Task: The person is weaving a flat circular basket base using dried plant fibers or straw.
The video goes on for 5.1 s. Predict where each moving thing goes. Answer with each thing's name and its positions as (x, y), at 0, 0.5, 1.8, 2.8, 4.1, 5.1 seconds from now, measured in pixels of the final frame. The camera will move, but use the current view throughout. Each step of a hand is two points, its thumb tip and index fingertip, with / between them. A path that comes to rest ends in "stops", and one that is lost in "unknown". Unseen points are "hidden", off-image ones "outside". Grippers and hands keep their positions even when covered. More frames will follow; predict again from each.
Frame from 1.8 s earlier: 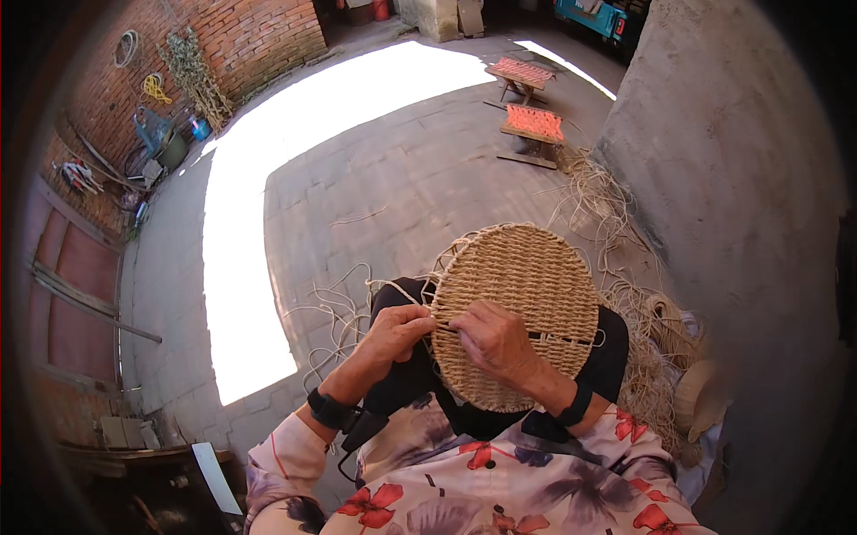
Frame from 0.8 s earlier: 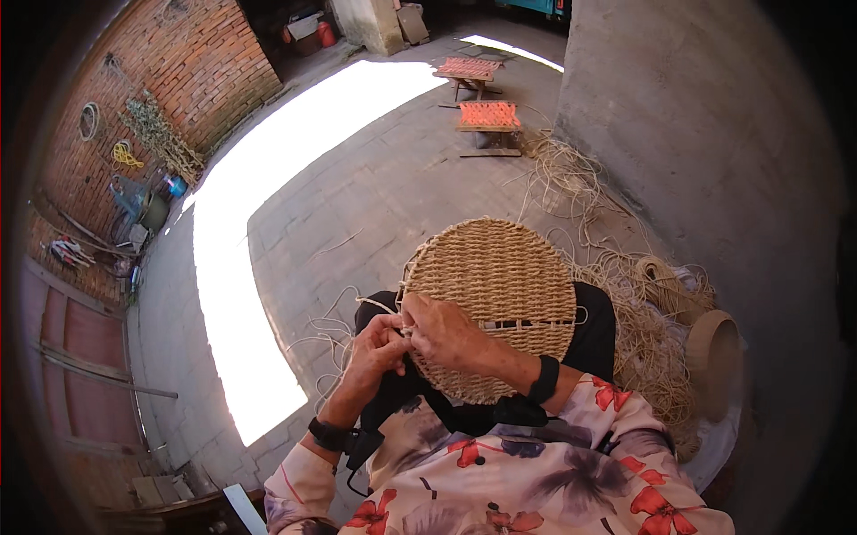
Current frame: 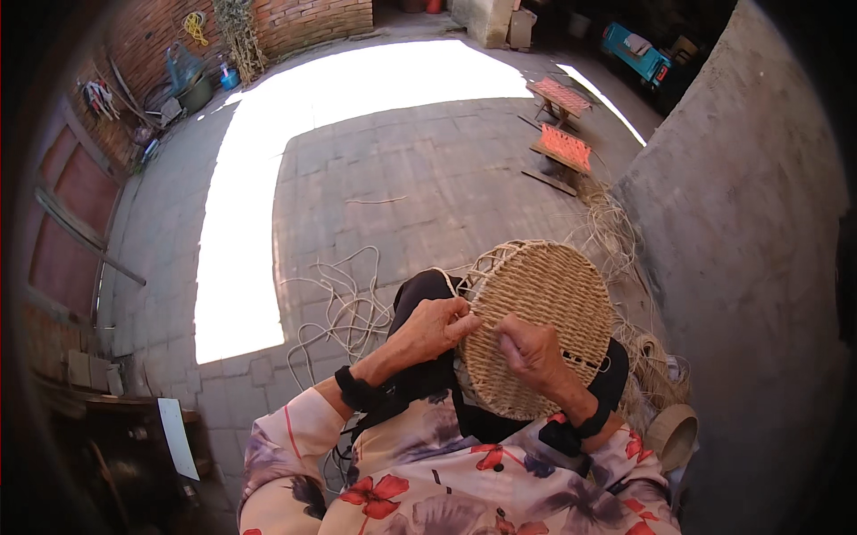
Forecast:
round woven straw basket: (538, 329) (551, 331) (539, 330) (535, 327) (557, 336) (541, 330)
straw weaving cord: (487, 325) (570, 358) (505, 328) (496, 329) (590, 347) (523, 339)
left hand: (480, 318)/(466, 329) (574, 391)/(594, 348) (486, 328)/(495, 324) (502, 347)/(510, 310) (574, 348)/(571, 338) (516, 331)/(517, 329)
right hand: (502, 337)/(503, 334) (570, 382)/(578, 376) (511, 332)/(515, 328) (502, 336)/(505, 334) (608, 355)/(607, 354) (534, 343)/(538, 341)

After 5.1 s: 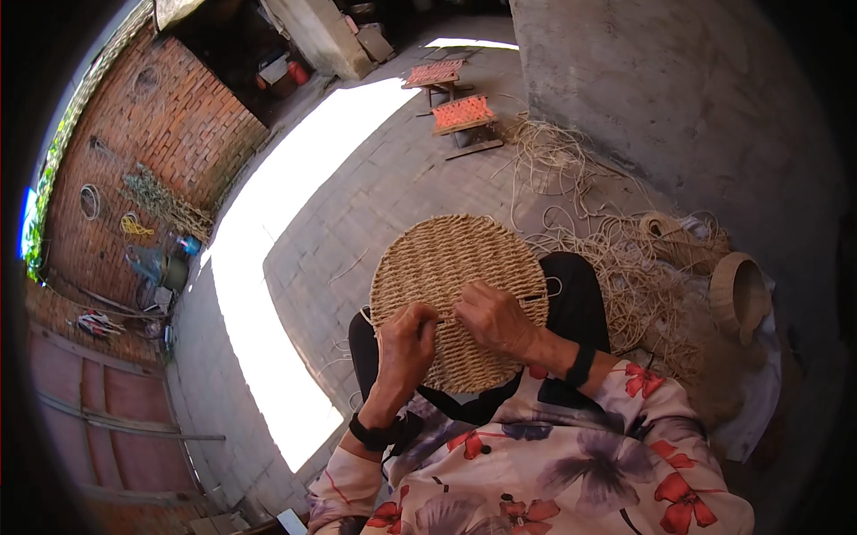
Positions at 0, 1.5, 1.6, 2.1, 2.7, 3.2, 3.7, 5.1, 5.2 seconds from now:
straw weaving cord: (446, 320) (497, 310) (485, 311) (500, 316) (491, 321) (512, 318) (555, 288) (510, 313) (572, 282)
left hand: (431, 319)/(430, 315) (364, 313)/(354, 299) (357, 310)/(349, 300) (375, 286)/(379, 281) (380, 278)/(391, 288) (381, 282)/(392, 284) (381, 283)/(393, 277) (378, 285)/(389, 276) (375, 288)/(386, 279)
right hand: (465, 316)/(466, 312) (522, 306)/(522, 296) (506, 305)/(510, 299) (518, 321)/(525, 320) (512, 318)/(503, 333) (524, 315)/(529, 318) (584, 286)/(591, 281) (530, 308)/(533, 306) (610, 273)/(614, 270)

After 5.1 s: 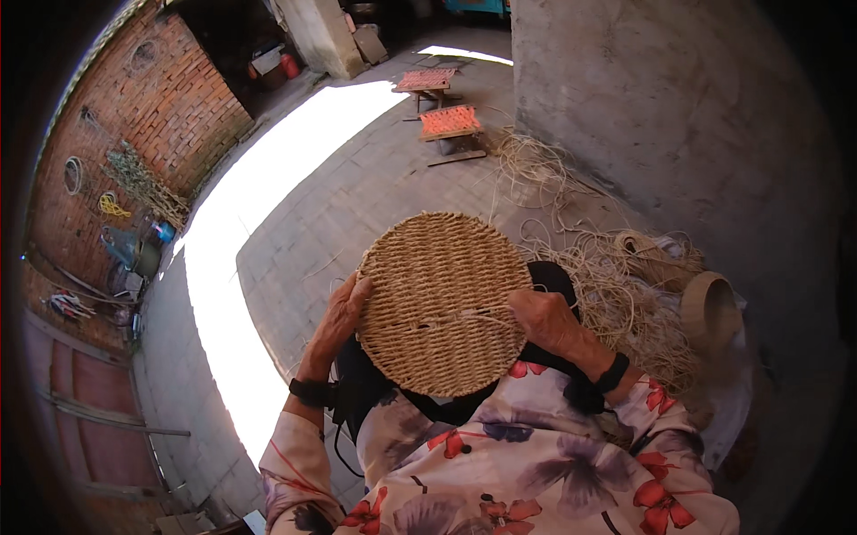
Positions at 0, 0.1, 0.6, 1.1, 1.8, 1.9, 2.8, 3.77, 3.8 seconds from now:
straw weaving cord: (497, 314) (555, 289) (497, 315) (550, 292) (586, 296) (584, 302) (533, 316) (524, 306) (524, 304)
left hand: (368, 278)/(378, 271) (365, 281)/(375, 274) (372, 282)/(381, 275) (363, 285)/(362, 280) (401, 333)/(397, 328) (403, 334)/(398, 328) (407, 333)/(400, 328) (429, 329)/(428, 322) (430, 329)/(431, 323)
right hand: (516, 310)/(520, 308) (593, 282)/(597, 280) (514, 314)/(518, 304) (586, 287)/(590, 286) (738, 271)/(744, 266) (747, 273)/(752, 267) (549, 319)/(553, 316) (553, 310)/(554, 315) (556, 300)/(555, 306)

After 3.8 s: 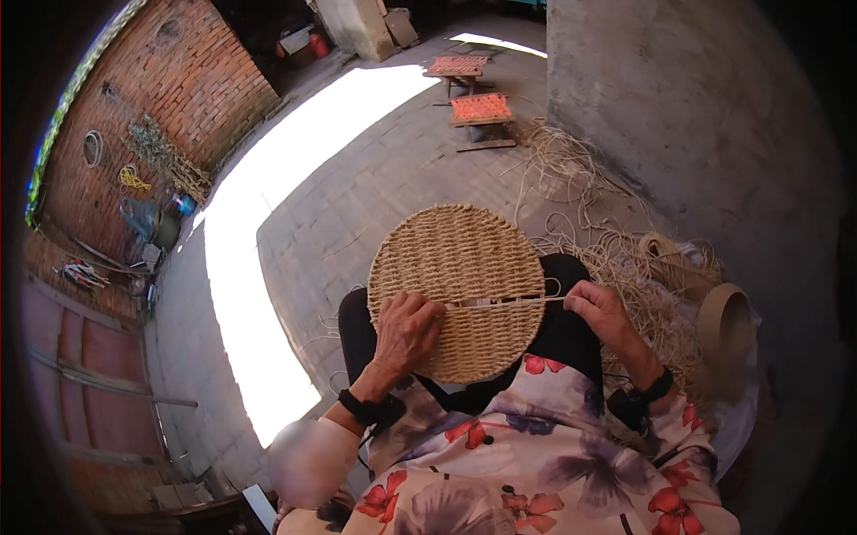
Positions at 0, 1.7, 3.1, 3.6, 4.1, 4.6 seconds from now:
straw weaving cord: (536, 301) (473, 302) (498, 295) (481, 310) stops
left hand: (439, 320)/(440, 313) (456, 302)/(450, 296) (483, 314)/(493, 277) (486, 297)/(474, 273) (477, 293)/(472, 282) (476, 292)/(472, 284)
right hand: (569, 300)/(567, 306) (490, 301)/(494, 296) (511, 312)/(514, 308) (513, 310)/(514, 306) (503, 305)/(505, 302) (493, 307)/(495, 303)

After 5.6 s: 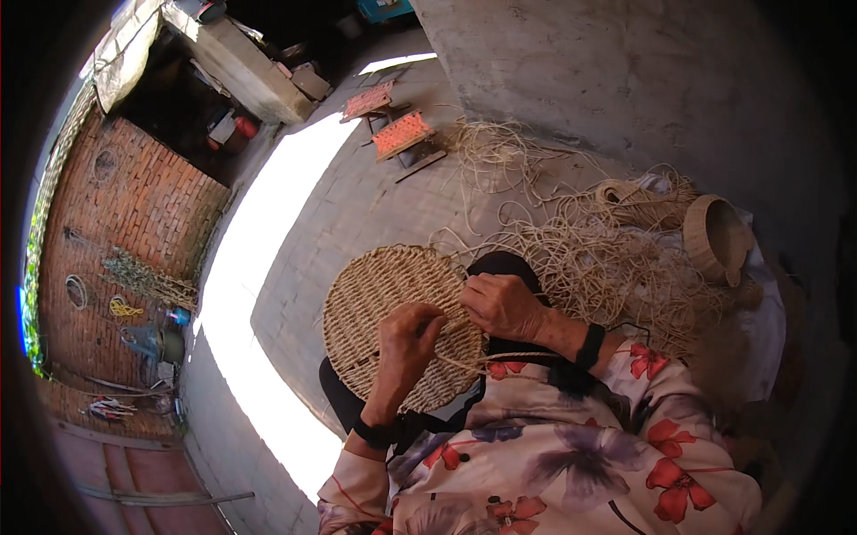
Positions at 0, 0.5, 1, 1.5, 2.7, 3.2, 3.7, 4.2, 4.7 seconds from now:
straw weaving cord: (469, 358) (486, 332) (483, 332) (474, 340) (481, 337) (480, 303) (544, 273) (492, 309) (569, 272)
left hand: (442, 320)/(438, 314) (455, 321)/(450, 317) (447, 327)/(442, 322) (442, 325)/(442, 322) (469, 310)/(469, 304) (467, 296)/(462, 286) (405, 360)/(400, 336) (405, 353)/(401, 326) (395, 358)/(394, 339)
right hand: (472, 309)/(474, 304) (498, 294)/(491, 290) (495, 305)/(484, 295) (485, 305)/(479, 286) (494, 297)/(490, 279) (498, 291)/(507, 292) (641, 215)/(640, 222) (503, 295)/(508, 285) (762, 228)/(763, 224)

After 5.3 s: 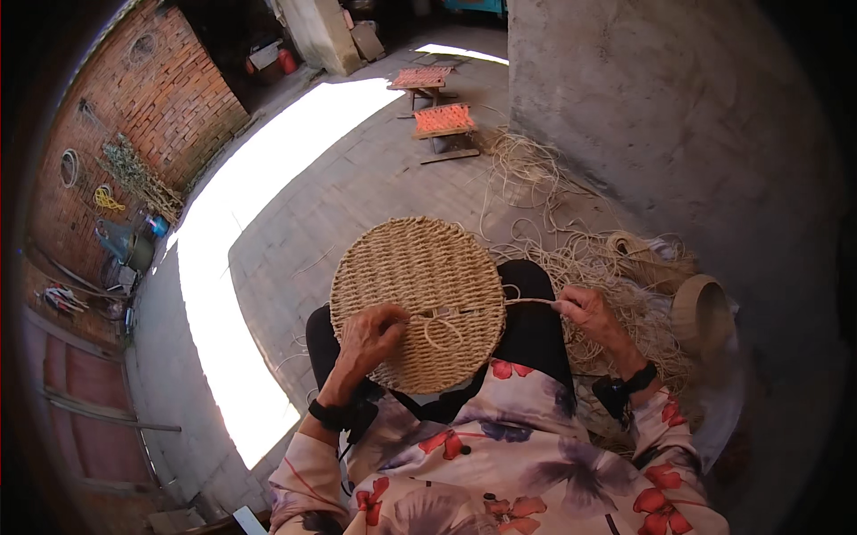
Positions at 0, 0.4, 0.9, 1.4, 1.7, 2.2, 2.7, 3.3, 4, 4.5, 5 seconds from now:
straw weaving cord: (532, 301) (541, 301) (516, 316) (498, 300) (492, 296) (489, 302) (485, 296) (491, 297) (486, 296) (498, 293) (507, 301)
left hand: (400, 329)/(403, 319) (428, 323)/(431, 316) (498, 332)/(504, 309) (495, 301)/(492, 316) (476, 314)/(472, 310) (469, 316)/(466, 314) (475, 308)/(475, 303) (479, 305)/(477, 303) (479, 302)/(476, 294) (474, 299)/(470, 294) (470, 307)/(468, 301)
right hand: (557, 306)/(566, 312) (596, 292)/(598, 277) (531, 327)/(533, 329) (507, 301)/(499, 305) (511, 299)/(508, 292) (509, 305)/(504, 298) (496, 309)/(495, 304) (499, 303)/(504, 302) (493, 303)/(499, 299) (509, 314)/(507, 305) (520, 307)/(529, 304)

